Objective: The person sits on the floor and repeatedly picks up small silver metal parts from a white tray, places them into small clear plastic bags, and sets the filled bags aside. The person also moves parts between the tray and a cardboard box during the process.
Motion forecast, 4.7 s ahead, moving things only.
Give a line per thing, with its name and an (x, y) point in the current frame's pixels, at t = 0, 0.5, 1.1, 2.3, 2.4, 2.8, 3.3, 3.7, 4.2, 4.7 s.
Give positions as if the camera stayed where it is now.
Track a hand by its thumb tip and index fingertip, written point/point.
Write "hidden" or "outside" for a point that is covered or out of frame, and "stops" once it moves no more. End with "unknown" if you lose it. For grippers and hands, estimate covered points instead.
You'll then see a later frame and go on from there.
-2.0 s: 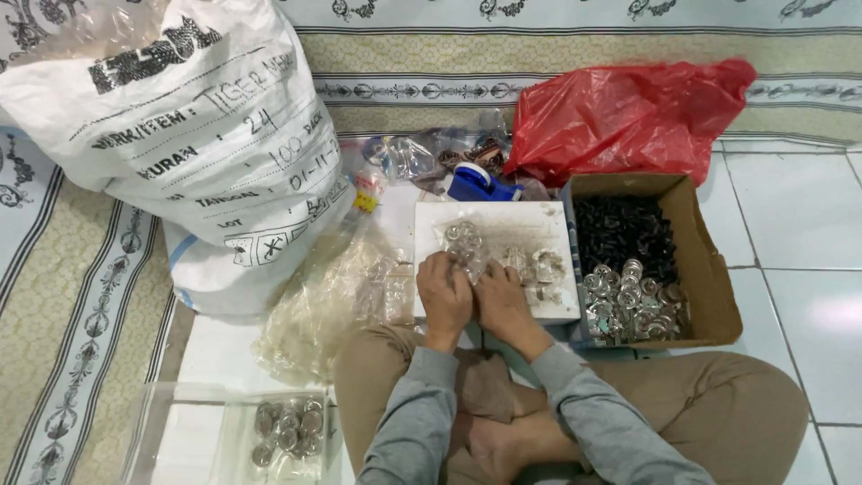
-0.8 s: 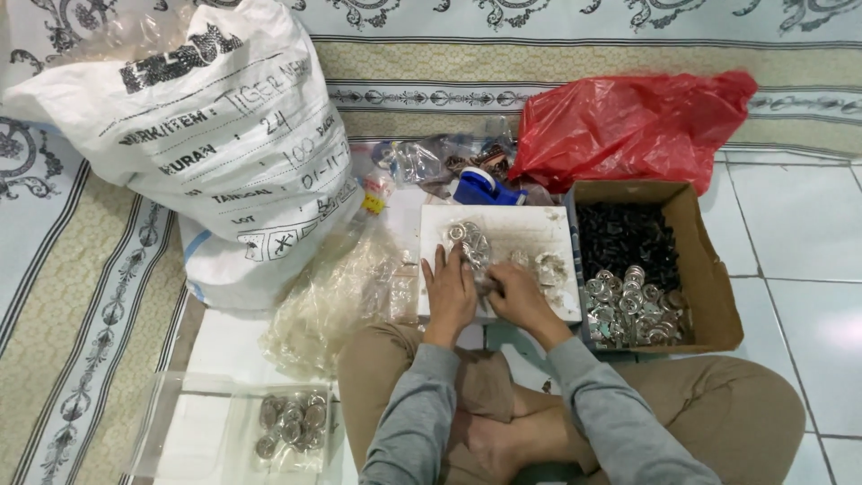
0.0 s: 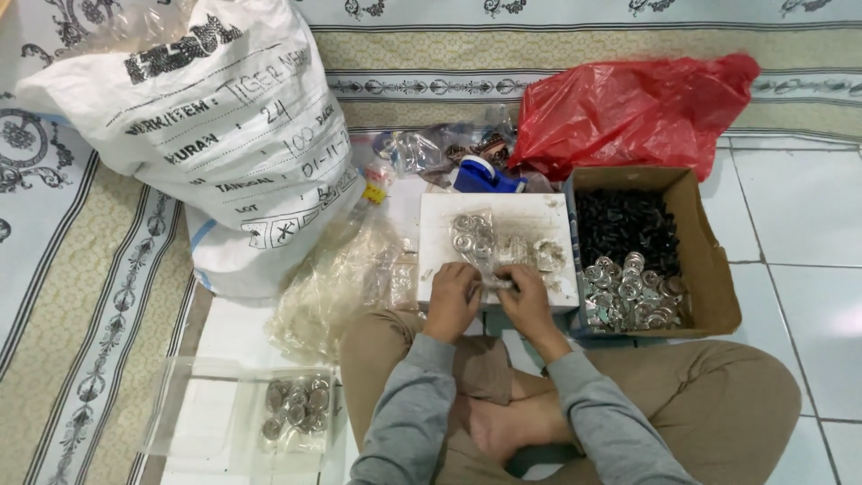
clear plastic bag of silver metal parts: (473, 247) (475, 254) (488, 249) (485, 255) (482, 252) (491, 249) (495, 249) (487, 261) (488, 260) (488, 243)
left hand: (480, 291)/(481, 282) (476, 297)/(470, 283) (490, 277)/(472, 249) (462, 305)/(457, 305) (457, 287)/(456, 276) (484, 237)/(470, 230) (473, 245)/(469, 209) (484, 244)/(478, 219) (497, 269)/(488, 239) (493, 275)/(493, 246)
right hand: (499, 291)/(496, 276) (501, 287)/(499, 275) (505, 319)/(503, 311) (516, 272)/(511, 233) (509, 301)/(499, 267) (503, 296)/(503, 293) (508, 288)/(499, 286) (508, 318)/(502, 321) (510, 333)/(508, 293) (515, 315)/(499, 296)

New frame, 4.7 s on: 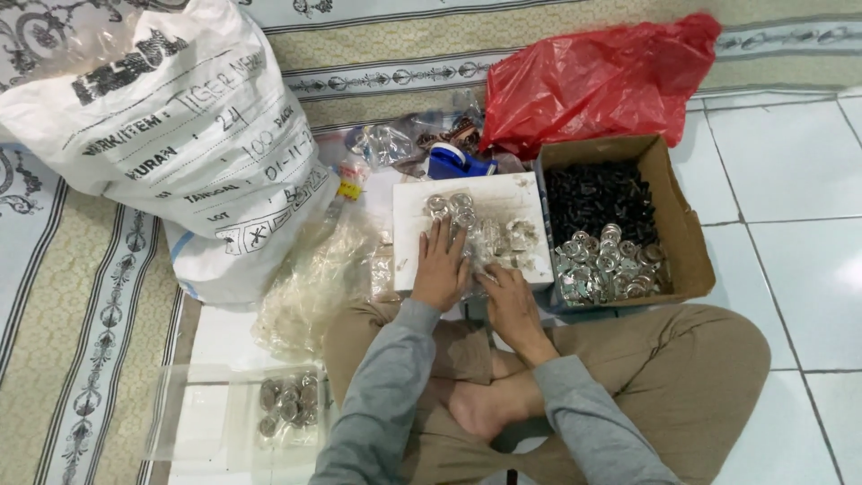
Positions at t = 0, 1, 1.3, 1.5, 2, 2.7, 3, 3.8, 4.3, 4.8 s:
left hand: (469, 258)/(466, 229) (466, 295)/(460, 282) (459, 274)/(461, 272) (451, 257)/(453, 258) (479, 272)/(474, 252) (489, 271)/(477, 243) stops
right hand: (494, 295)/(476, 278) (480, 291)/(481, 273) (489, 268)/(486, 267) (482, 247)/(481, 249) (479, 246)/(486, 249) (477, 153)/(481, 154) (475, 159)/(479, 164) (493, 165)/(496, 166) (492, 169)/(501, 158) (507, 163)/(511, 161)

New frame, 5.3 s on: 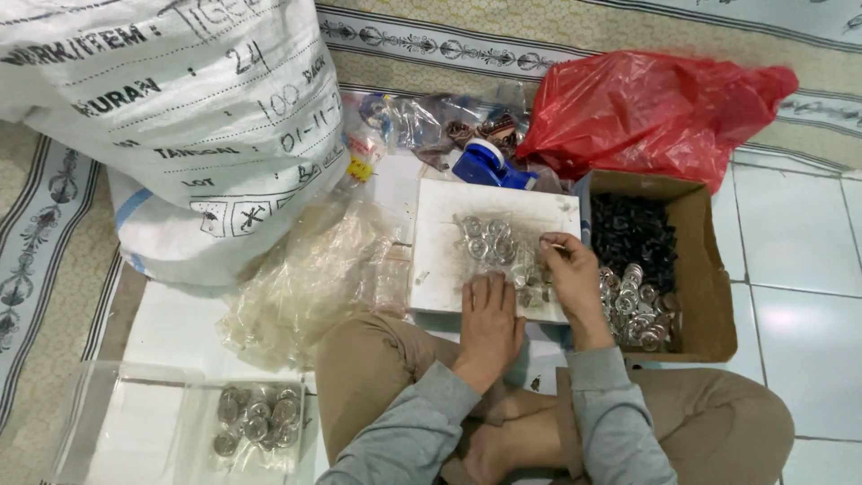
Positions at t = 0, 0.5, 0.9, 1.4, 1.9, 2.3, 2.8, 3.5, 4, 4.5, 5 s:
clear plastic bag of silver metal parts: (490, 247) (488, 241) (489, 241) (487, 241) (515, 267) (503, 273) (493, 280) (495, 262) (505, 260) (443, 303) (258, 428)
left hand: (522, 319)/(511, 285) (520, 326)/(509, 295) (515, 325)/(506, 290) (502, 286)/(503, 279) (497, 263)/(506, 259) (498, 288)/(490, 281) (515, 314)/(508, 274) (478, 280)/(470, 271) (470, 288)/(462, 274) (403, 336)/(403, 316) outside
right hand: (542, 246)/(540, 241) (502, 267)/(510, 250) (498, 264)/(513, 252) (542, 288)/(549, 267) (545, 296)/(547, 279) (527, 278)/(533, 269) (500, 303)/(512, 268) (521, 272)/(530, 268) (525, 278)/(528, 276) (446, 309)/(449, 304) (238, 418)/(236, 406)

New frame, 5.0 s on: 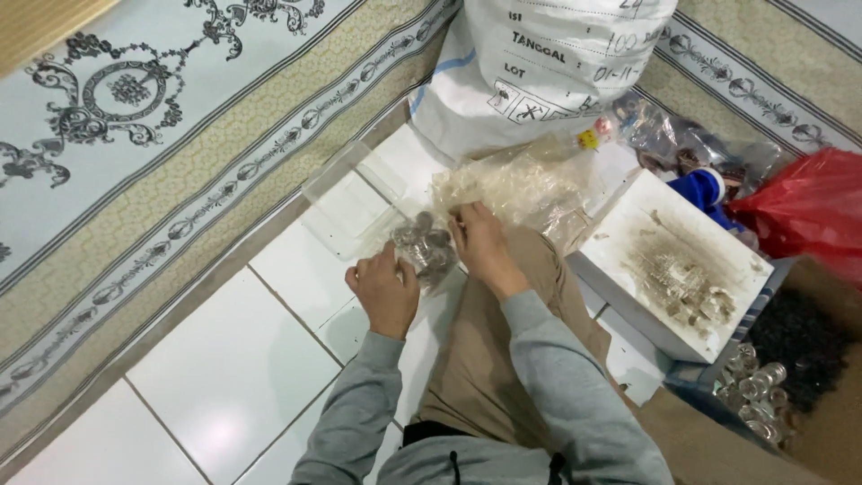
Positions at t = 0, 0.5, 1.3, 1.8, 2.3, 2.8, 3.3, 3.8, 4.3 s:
handful of round silver metal parts: hidden hidden hidden hidden hidden (769, 394) (700, 303) (675, 270) (669, 263)
left hand: (400, 261)/(395, 246) (523, 305)/(510, 271) (580, 289)/(584, 271) (771, 423)/(771, 414) (746, 411)/(750, 407) (785, 411)/(783, 404) (732, 321)/(722, 303) (689, 274)/(701, 242) (668, 283)/(696, 261)
right hand: (452, 220)/(451, 214) (530, 277)/(534, 254) (686, 370)/(680, 351) (789, 431)/(790, 424) (761, 426)/(791, 425) (802, 410)/(795, 408) (725, 320)/(736, 303) (710, 280)/(717, 264) (685, 287)/(696, 271)

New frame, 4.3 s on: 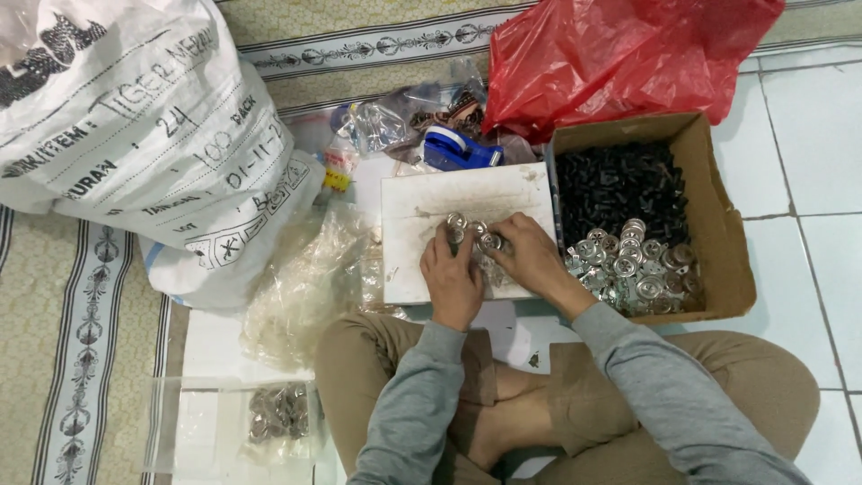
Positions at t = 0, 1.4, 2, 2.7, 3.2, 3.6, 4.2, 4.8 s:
handful of round silver metal parts: hidden hidden hidden (641, 256) (514, 250) (483, 242) (471, 256) (475, 255)
left hand: (473, 266)/(473, 231) (653, 294)/(659, 269) (638, 285)/(645, 274) (654, 269)/(654, 260) (513, 263)/(513, 246) (473, 256)/(457, 228) (540, 262)/(536, 236) (622, 265)/(624, 257)
right hand: (490, 254)/(488, 231) (685, 281)/(690, 281) (677, 274)/(679, 278) (680, 259)/(683, 247) (542, 258)/(539, 246) (503, 253)/(500, 220) (643, 232)/(642, 220) (667, 263)/(667, 277)

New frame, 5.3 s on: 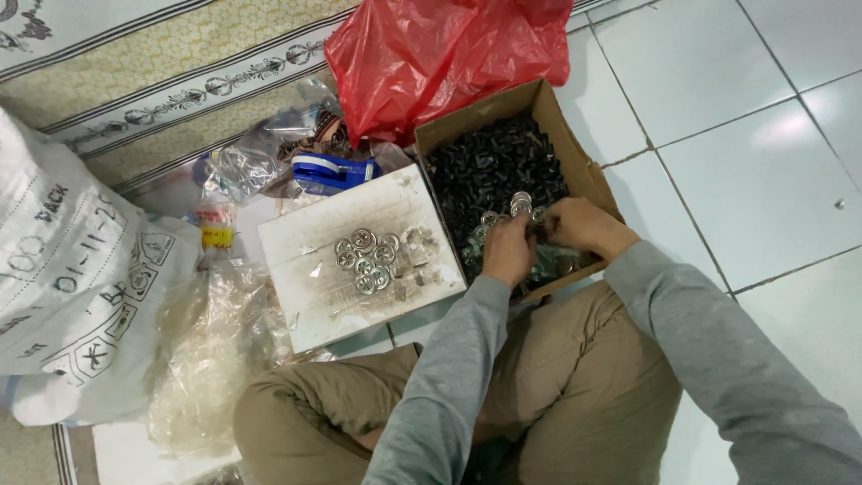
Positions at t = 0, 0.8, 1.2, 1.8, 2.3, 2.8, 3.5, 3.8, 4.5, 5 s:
handful of round silver metal parts: (533, 224) (372, 249) (369, 261) (365, 267) stops
empty clear plastic bag: hidden hidden hidden hidden (223, 342) (206, 324) (316, 334) (333, 337) (330, 339) (344, 328)
left hand: (530, 238)/(530, 227) (374, 265)/(362, 252) (367, 272)/(342, 251) (368, 289)/(323, 274) (268, 341)/(234, 339) (212, 362)/(216, 356) (367, 372)/(329, 354) (350, 373)/(356, 371) (354, 379)/(348, 378) (348, 380)/(347, 376)
right hand: (545, 236)/(545, 228) (384, 243)/(388, 241) (386, 264)/(377, 252) (384, 302)/(393, 256) (393, 323)/(400, 274) (399, 326)/(396, 279) (364, 365)/(361, 358) (372, 366)/(379, 359) (381, 363)/(371, 348) (367, 368)/(361, 370)

